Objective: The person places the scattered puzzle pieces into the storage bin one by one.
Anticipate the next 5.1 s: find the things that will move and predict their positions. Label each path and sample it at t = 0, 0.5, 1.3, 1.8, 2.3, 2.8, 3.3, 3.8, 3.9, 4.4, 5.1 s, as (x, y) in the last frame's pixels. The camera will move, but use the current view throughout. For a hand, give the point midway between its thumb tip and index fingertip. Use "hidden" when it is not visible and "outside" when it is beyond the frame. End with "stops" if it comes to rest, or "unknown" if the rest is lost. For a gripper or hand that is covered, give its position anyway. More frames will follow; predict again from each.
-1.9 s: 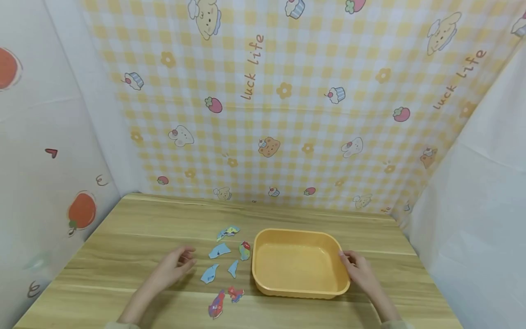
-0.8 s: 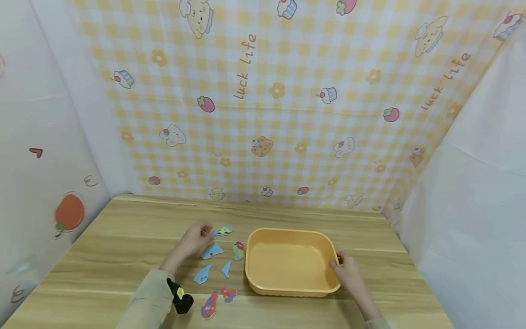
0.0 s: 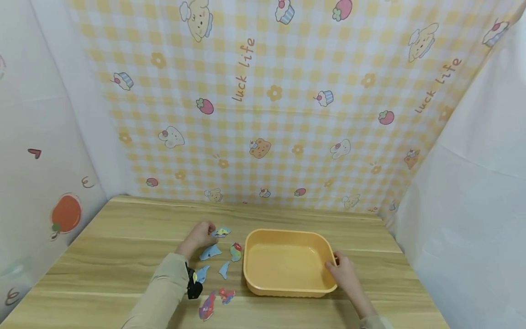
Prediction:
blue and yellow puzzle piece: (221, 233) (222, 233) (223, 234) (222, 234) (220, 231) (229, 223) (248, 219) (256, 221) (258, 221) (269, 224) (282, 230)
left hand: (211, 237) (210, 239) (211, 239) (211, 239) (211, 236) (221, 226) (238, 222) (247, 225) (250, 225) (261, 227) (275, 233)

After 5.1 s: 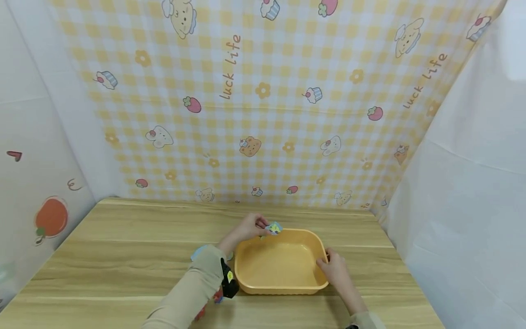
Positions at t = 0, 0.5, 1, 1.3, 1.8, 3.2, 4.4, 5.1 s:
blue and yellow puzzle piece: (274, 228) (282, 233) (290, 239) (294, 243) (297, 248) (296, 251) stops
left hand: (266, 231) (275, 235) (283, 242) (287, 245) (291, 250) (287, 255) (257, 243) (224, 234)

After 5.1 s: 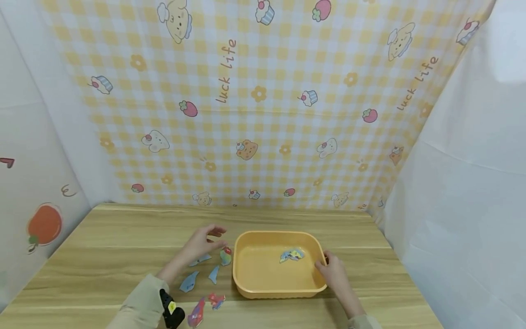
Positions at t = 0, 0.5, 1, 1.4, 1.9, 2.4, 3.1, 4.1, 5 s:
wide light blue puzzle piece: (201, 260) (201, 260) (201, 260) (201, 257) (202, 257) (203, 257) (204, 252) (216, 238) (240, 232)
left hand: (222, 238) (206, 244) (196, 252) (195, 259) (195, 262) (196, 262) (197, 254) (209, 239) (234, 234)

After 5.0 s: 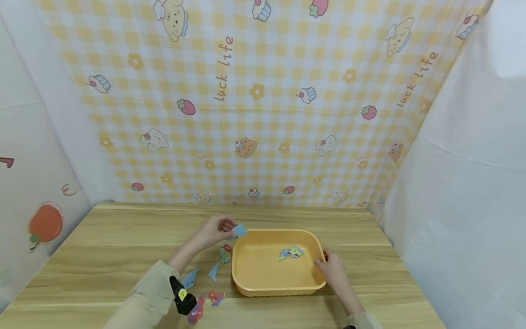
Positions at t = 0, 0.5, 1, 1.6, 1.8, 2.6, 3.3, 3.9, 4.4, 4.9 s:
wide light blue puzzle piece: (238, 230) (251, 232) (263, 240) (266, 249) (268, 250) (270, 255) stops
left hand: (233, 232) (246, 231) (258, 240) (263, 249) (264, 251) (262, 258) (261, 258) (248, 238) (226, 230) (223, 248)

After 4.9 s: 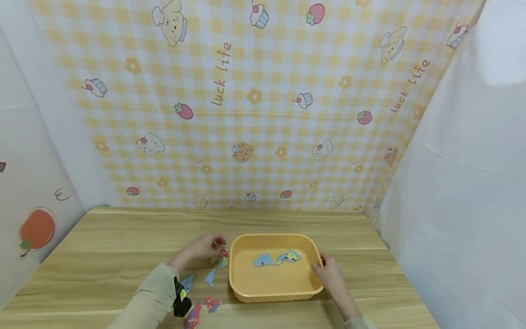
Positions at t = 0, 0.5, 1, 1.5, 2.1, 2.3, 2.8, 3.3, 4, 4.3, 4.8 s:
green and red puzzle piece: (223, 259) (223, 257) (222, 258) (223, 256) (220, 252) (221, 248) (228, 239) (240, 241) (247, 254) (247, 258) (247, 263)
left hand: (220, 253) (219, 260) (218, 262) (221, 256) (216, 246) (218, 241) (225, 233) (237, 236) (247, 250) (248, 255) (245, 258)

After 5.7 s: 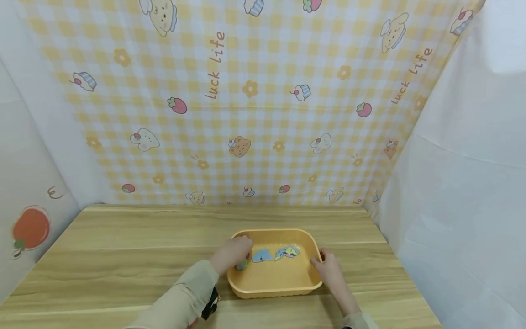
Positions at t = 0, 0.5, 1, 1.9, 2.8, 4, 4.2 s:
left hand: (242, 256) (241, 259) (241, 259) (213, 250) (204, 275) (205, 279) unknown

